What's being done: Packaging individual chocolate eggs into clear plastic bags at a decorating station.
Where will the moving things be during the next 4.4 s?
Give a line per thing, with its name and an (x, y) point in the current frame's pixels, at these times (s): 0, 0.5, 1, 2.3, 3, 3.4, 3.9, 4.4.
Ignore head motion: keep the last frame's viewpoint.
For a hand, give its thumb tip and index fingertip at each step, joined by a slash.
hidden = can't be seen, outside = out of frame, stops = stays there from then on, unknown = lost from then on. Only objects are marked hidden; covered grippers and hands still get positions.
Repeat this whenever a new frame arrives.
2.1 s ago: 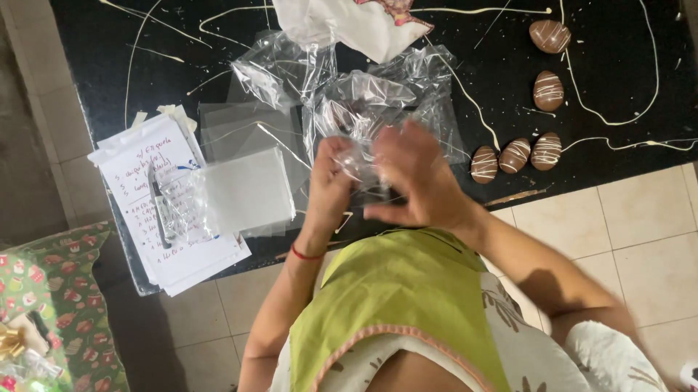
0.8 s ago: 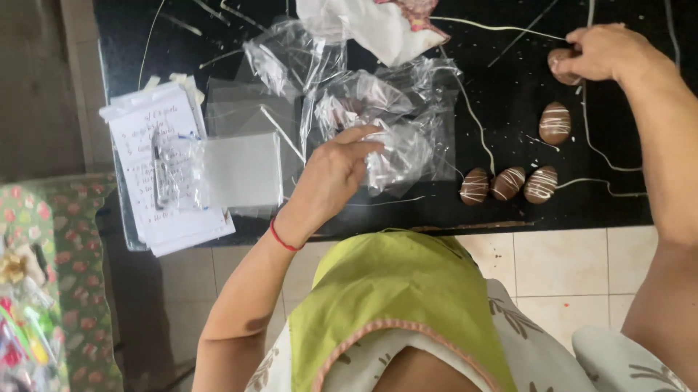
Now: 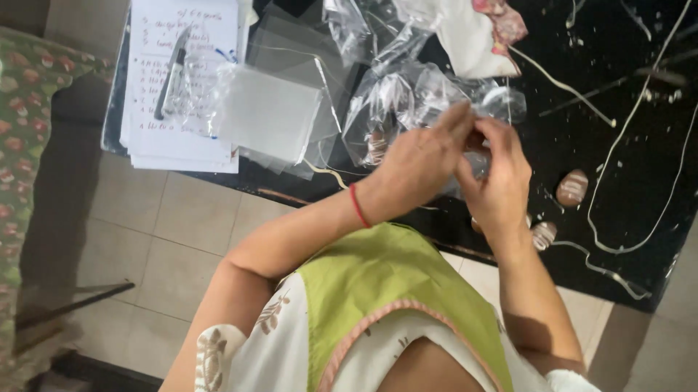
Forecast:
chocolate egg with white drizzle: (476, 148) (371, 149) (396, 166) (341, 155) (368, 73) (353, 76) stops
clear plastic bag: (476, 147) (404, 147) (404, 165) (358, 152) (380, 61) stops
clear plastic bag: hidden hidden hidden hidden (271, 116) (266, 155) (328, 161) (350, 153)
left hand: (451, 152)/(468, 125) (451, 175)/(457, 155) (423, 195)/(432, 190) (333, 105)/(360, 130) (275, 129)/(271, 136) (242, 141)/(268, 155) (279, 159)/(283, 164) (311, 170)/(321, 177)
right hand: (455, 147)/(476, 124) (405, 138)/(407, 112) (442, 161)/(447, 153) (356, 162)/(352, 135) (380, 65)/(376, 53) (291, 134)/(291, 123) (359, 119)/(352, 114) (397, 133)/(389, 134)

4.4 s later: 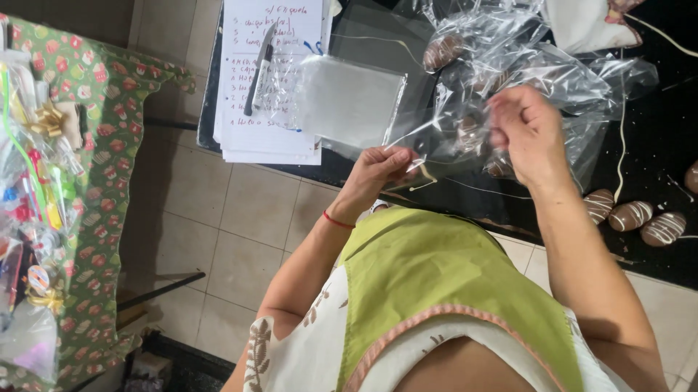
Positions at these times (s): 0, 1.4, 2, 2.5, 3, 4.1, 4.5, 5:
chocolate egg with white drizzle: (693, 177) (693, 177) (693, 177) (682, 178) (581, 172) (488, 126) (487, 129) (479, 138)
clear plastic bag: (447, 133) (478, 141) (511, 166) (593, 167) (589, 140) (508, 117) (515, 125) (514, 155)
left hand: (406, 152)/(414, 160) (481, 166)/(493, 156) (458, 167)/(478, 172) (519, 171)/(555, 172) (539, 155)/(563, 145) (544, 142)/(537, 111) (558, 154)/(568, 132) (472, 89)/(490, 83)
right hand: (500, 109)/(491, 111) (466, 139)/(480, 135) (523, 169)/(527, 151) (694, 190)/(682, 158) (567, 201)/(585, 147) (472, 116)/(490, 96) (482, 124)/(502, 95) (477, 155)/(498, 115)

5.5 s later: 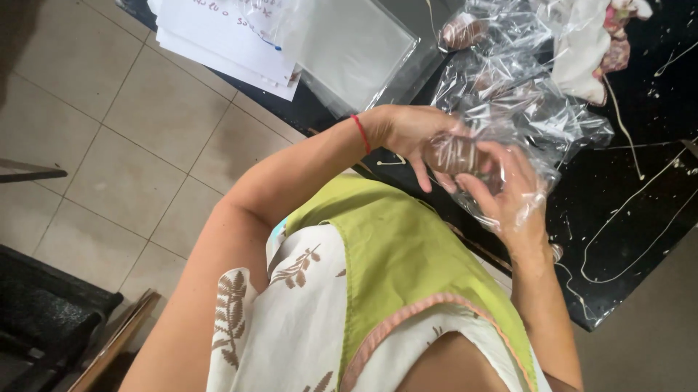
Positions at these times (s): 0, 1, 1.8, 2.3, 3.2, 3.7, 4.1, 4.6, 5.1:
chocolate egg with white drizzle: (453, 154) (433, 133) (413, 85) outside stops
clear plastic bag: (493, 174) (465, 117) (446, 70) (456, 1) outside stops
clear plastic bag: hidden hidden hidden (350, 49) (390, 53) (422, 108) (460, 160) (460, 177) (472, 177)
left hand: (479, 134)/(478, 166) (444, 102)/(445, 104) (410, 18)/(406, 44) (357, 82)/(351, 78) (400, 51)/(401, 38) (483, 81)/(459, 92) (494, 114)/(460, 140) (462, 114)/(440, 153) (467, 157)/(465, 162)
right hand: (455, 180)/(478, 143) (448, 132)/(488, 105) (435, 60)/(439, 58) (460, 0)/outside (433, 51)/(431, 70) (489, 84)/(478, 88) (525, 124)/(499, 132) (530, 172)/(515, 187) (465, 216)/(469, 219)

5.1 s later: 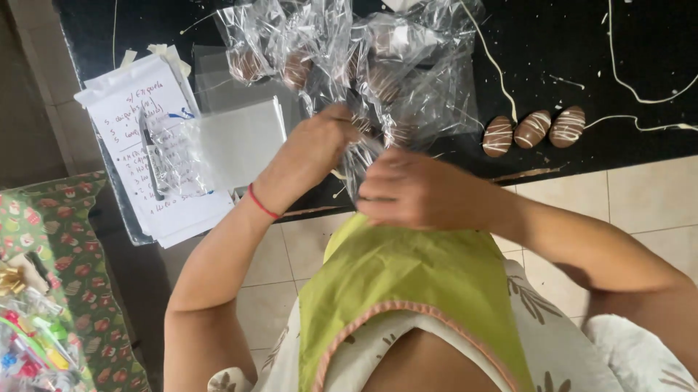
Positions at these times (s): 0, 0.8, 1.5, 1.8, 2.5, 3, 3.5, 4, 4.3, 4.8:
chocolate egg with white drizzle: (497, 136) (491, 138) (345, 122) (347, 109) (330, 154) (328, 165) (310, 141) (318, 131) hidden hidden
clear plastic bag: (360, 158) (349, 141) (366, 106) (370, 103) (388, 137) (363, 134) (343, 105) (353, 90) outside hidden
left hand: (349, 144)/(356, 146) (300, 150)/(324, 128) (363, 150)/(368, 116) (355, 165)/(362, 146) (291, 136)/(330, 127) (305, 108)/(334, 121) (257, 104)/(295, 97) (255, 116)/(267, 106) (264, 138)/(243, 120) (288, 158)/(269, 142)
right hand: (366, 198)/(384, 192) (499, 156)/(485, 122) (354, 128)/(339, 104) (334, 122)/(331, 91) (321, 180)/(305, 140) (323, 183)/(308, 159) (328, 138)/(330, 90) (322, 91)/(320, 92) outside unknown

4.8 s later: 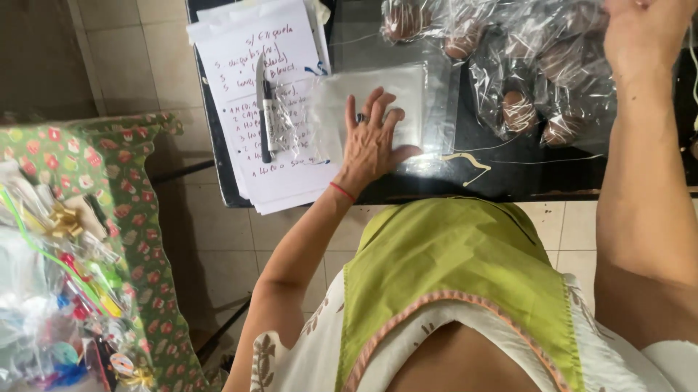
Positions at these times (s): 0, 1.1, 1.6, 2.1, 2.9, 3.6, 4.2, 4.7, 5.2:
chocolate egg with white drizzle: outside outside outside outside outside outside outside outside (630, 163)
clear plastic bag: (376, 111) (398, 171) (477, 197) (561, 203) (607, 192) (623, 172) (615, 182) (694, 186) (677, 159)
left hand: (416, 139)/(400, 118) (354, 164)/(362, 172) (446, 174)/(442, 170) (489, 128)/(503, 168) (561, 139)/(522, 168) (598, 168)/(566, 180) (522, 158)/(531, 163) (565, 153)/(590, 149) (608, 141)/(603, 136)

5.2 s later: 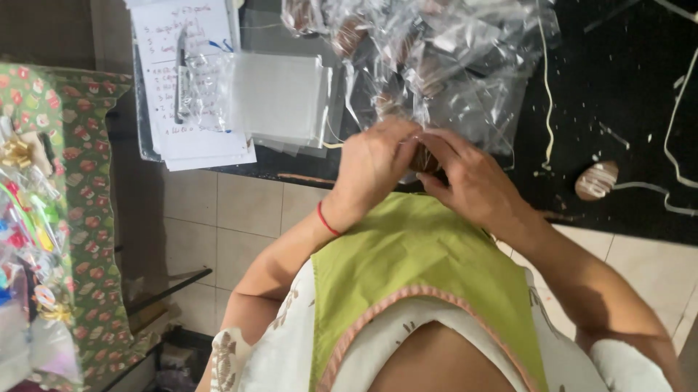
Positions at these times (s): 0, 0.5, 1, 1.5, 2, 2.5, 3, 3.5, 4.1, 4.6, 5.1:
chocolate egg with white drizzle: (424, 159) (398, 129) (375, 103) outside outside (426, 2) (424, 8) stops
clear plastic bag: (414, 147) (436, 121) (423, 99) (471, 2) (475, 27) stops
clear plastic bag: hidden hidden hidden hidden (287, 102) (279, 95) (244, 99) (220, 109) (260, 154) (300, 138) (326, 97)
left hand: (418, 139)/(420, 135) (422, 134)/(411, 118) (457, 127)/(464, 124) (339, 103)/(348, 97) (291, 112)/(289, 122) (290, 110)/(280, 115) (232, 117)/(237, 119) (207, 110)/(216, 112) (256, 109)/(265, 151) (301, 128)/(295, 129) (330, 120)/(334, 122)
right hand: (417, 175)/(412, 140) (388, 137)/(387, 120) (386, 118)/(381, 78) (419, 7)/outside (411, 64)/(416, 34) (294, 136)/(287, 123) (244, 107)/(225, 51) (199, 89)/(232, 97) (256, 154)/(260, 148) (287, 183)/(302, 183) (322, 164)/(332, 163)

